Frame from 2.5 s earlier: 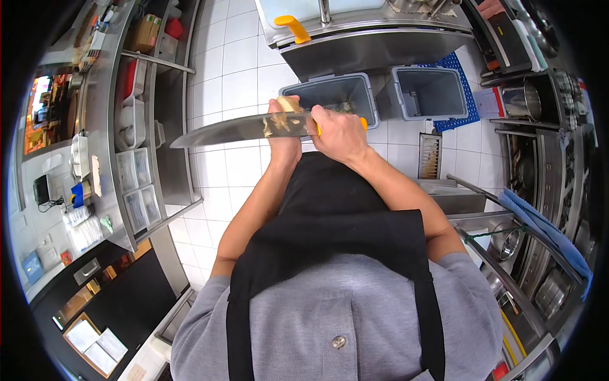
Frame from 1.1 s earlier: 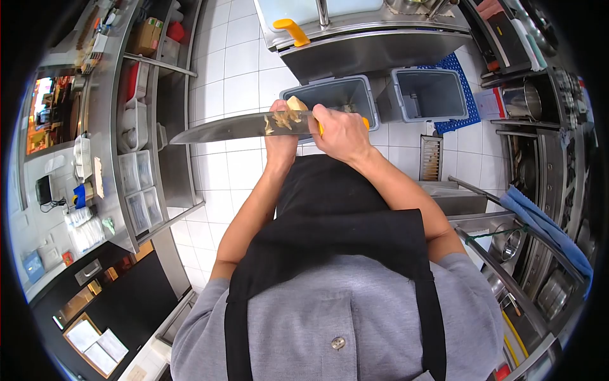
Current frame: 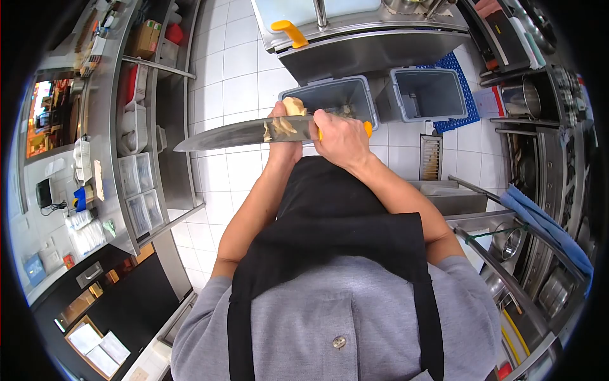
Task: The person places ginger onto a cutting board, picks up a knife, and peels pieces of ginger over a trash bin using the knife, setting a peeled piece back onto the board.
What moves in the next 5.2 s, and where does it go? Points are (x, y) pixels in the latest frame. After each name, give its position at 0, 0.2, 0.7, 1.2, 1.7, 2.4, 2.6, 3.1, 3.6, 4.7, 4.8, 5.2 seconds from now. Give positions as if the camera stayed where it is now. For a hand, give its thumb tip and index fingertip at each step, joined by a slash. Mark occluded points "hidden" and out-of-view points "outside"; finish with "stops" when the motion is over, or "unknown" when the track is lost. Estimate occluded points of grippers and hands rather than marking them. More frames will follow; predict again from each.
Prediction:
large knife with yellow handle: (270, 130) (282, 115) (271, 127) (303, 89) (274, 118) (275, 116) (297, 87) (276, 103) (287, 88) (267, 128) (267, 130) (269, 115)
left hand: (274, 103)/(295, 102) (273, 105)/(294, 105) (282, 101)/(299, 99) (284, 101)/(297, 102) (287, 99)/(292, 101) (290, 101)/(296, 102) (279, 101)/(293, 101) (290, 101)/(300, 99) (280, 91)/(295, 94) (269, 97)/(288, 103) (267, 98)/(288, 104) (259, 102)/(276, 102)
right hand: (314, 124)/(323, 125) (321, 118)/(330, 119) (317, 121)/(326, 123) (337, 108)/(344, 110) (319, 113)/(328, 114) (318, 113)/(327, 113) (333, 105)/(342, 106) (319, 106)/(329, 107) (322, 110)/(327, 111) (311, 120)/(320, 122) (311, 121)/(320, 122) (316, 117)/(323, 118)

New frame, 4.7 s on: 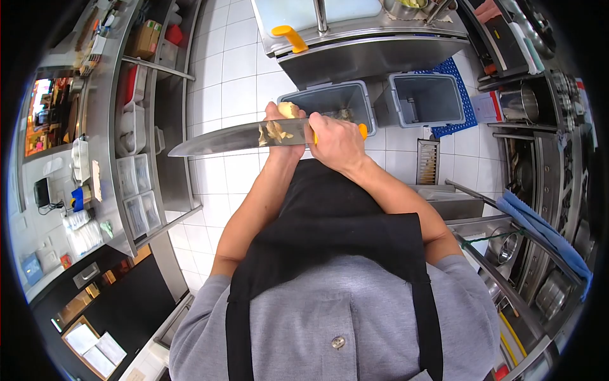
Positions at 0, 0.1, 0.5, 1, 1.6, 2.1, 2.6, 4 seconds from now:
large knife with yellow handle: (266, 133) (266, 135) (268, 120) (262, 137) (294, 98) (265, 133) (264, 134) (286, 97)
right hand: (310, 127)/(319, 128) (310, 127)/(318, 129) (314, 123)/(322, 124) (304, 129)/(313, 130) (328, 117)/(335, 117) (307, 127)/(317, 128) (305, 127)/(315, 128) (326, 115)/(333, 118)

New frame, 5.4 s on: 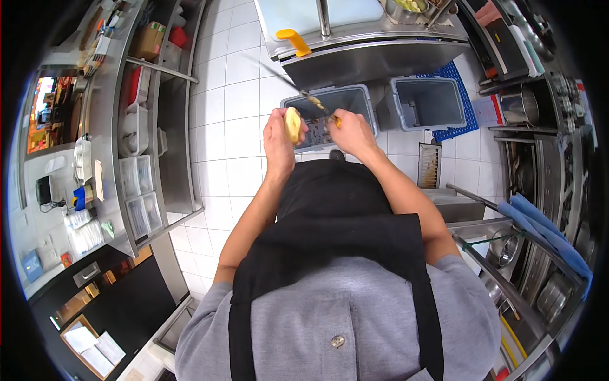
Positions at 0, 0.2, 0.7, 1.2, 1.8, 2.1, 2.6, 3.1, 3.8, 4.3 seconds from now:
large knife with yellow handle: (308, 96) (303, 96) (269, 144) (269, 139) (270, 125) (267, 132) (274, 126) (289, 106) (280, 120) (272, 129)
peeled ginger piece: (293, 124) (292, 125) (290, 116) (289, 116) (288, 110) (289, 112) (291, 111) (291, 123) (291, 115) (295, 112)
right hand: (330, 119)/(335, 121) (326, 119)/(331, 121) (311, 133)/(319, 133) (311, 130)/(319, 131) (314, 126)/(323, 126) (310, 128)/(318, 128) (314, 128)/(323, 128) (327, 121)/(335, 124) (318, 124)/(326, 123) (314, 127)/(323, 127)

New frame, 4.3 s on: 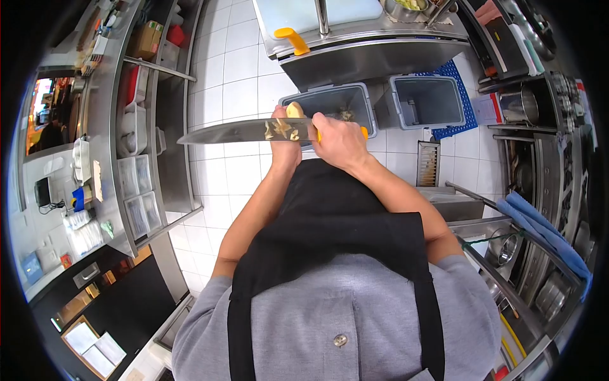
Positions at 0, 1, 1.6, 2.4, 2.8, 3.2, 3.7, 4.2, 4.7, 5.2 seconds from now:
large knife with yellow handle: (271, 130) (273, 121) (302, 96) (287, 102) (250, 156) (240, 164) (304, 106) (299, 141) (297, 107) (266, 130)
peeled ginger piece: (294, 111) (300, 108) (296, 122) (287, 128) (273, 124) (259, 134) (280, 138) (321, 120) (294, 132) (301, 139)
left hand: (276, 108)/(288, 109) (284, 108)/(299, 109) (278, 108)/(296, 111) (270, 114)/(292, 119) (251, 115)/(273, 119) (235, 127)/(260, 135) (259, 125)/(282, 128) (301, 116)/(323, 119) (279, 116)/(300, 121) (279, 125)/(292, 119)
right hand: (313, 127)/(322, 127) (316, 122)/(325, 123) (332, 119)/(338, 120) (324, 126)/(330, 126) (295, 146)/(304, 147) (287, 154)/(294, 156) (333, 132)/(339, 132) (343, 138)/(352, 138) (337, 130)/(344, 129) (307, 130)/(319, 129)

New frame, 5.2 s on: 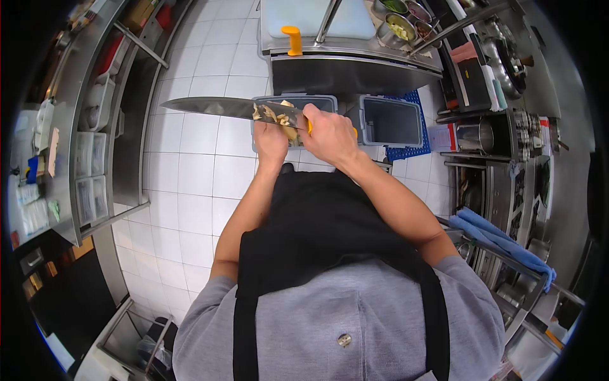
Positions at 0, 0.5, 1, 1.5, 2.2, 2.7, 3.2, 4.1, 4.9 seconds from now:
large knife with yellow handle: (260, 111) (296, 106) (276, 154) (285, 146) (280, 159) (286, 152) (298, 123) (283, 132) (304, 110)
peeled ginger piece: (288, 128) (286, 127) (289, 127) (288, 129) (291, 132) (290, 131) (290, 140) (292, 140) (284, 134)
left hand: (270, 110)/(283, 108) (267, 115)/(291, 121) (271, 119)/(290, 124) (272, 125)/(291, 134) (272, 124)/(285, 127) (274, 124)/(290, 136) (273, 126)/(293, 133) (278, 124)/(287, 123) (266, 121)/(289, 131)
right hand: (300, 118)/(311, 119) (326, 133)/(330, 133) (316, 147)/(325, 146) (322, 143)/(330, 142) (318, 146)/(327, 146) (323, 142)/(332, 143) (332, 134)/(340, 134) (324, 135)/(332, 136) (331, 137)/(333, 137)

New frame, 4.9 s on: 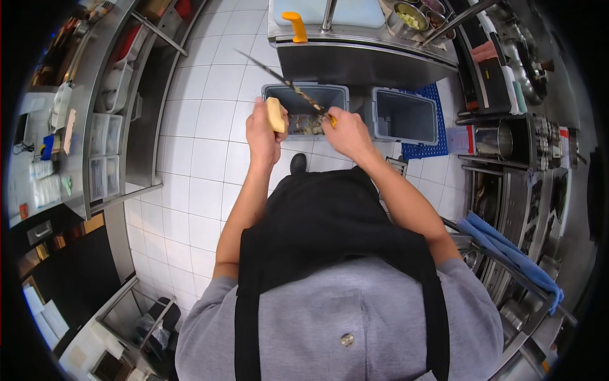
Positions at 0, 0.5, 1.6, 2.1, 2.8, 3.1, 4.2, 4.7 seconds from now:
large knife with yellow handle: (301, 92) (265, 134) (313, 101) (268, 132) (289, 116) (311, 102) (383, 199) (384, 306)
peeled ginger piece: (275, 114) (278, 109) (274, 117) (281, 109) (271, 114) (258, 117) (300, 84) (405, 287)
left hand: (257, 101)/(281, 112) (261, 100)/(279, 107) (258, 105)/(281, 114) (265, 101)/(279, 104) (258, 106)/(271, 107) (248, 102)/(265, 109) (304, 92)/(299, 94) (398, 290)/(413, 286)
right hand: (327, 120)/(331, 121) (306, 130)/(315, 130) (335, 116)/(341, 117) (308, 129)/(316, 128) (323, 117)/(331, 118) (334, 124)/(340, 122) (385, 225)/(391, 225) (374, 317)/(376, 315)

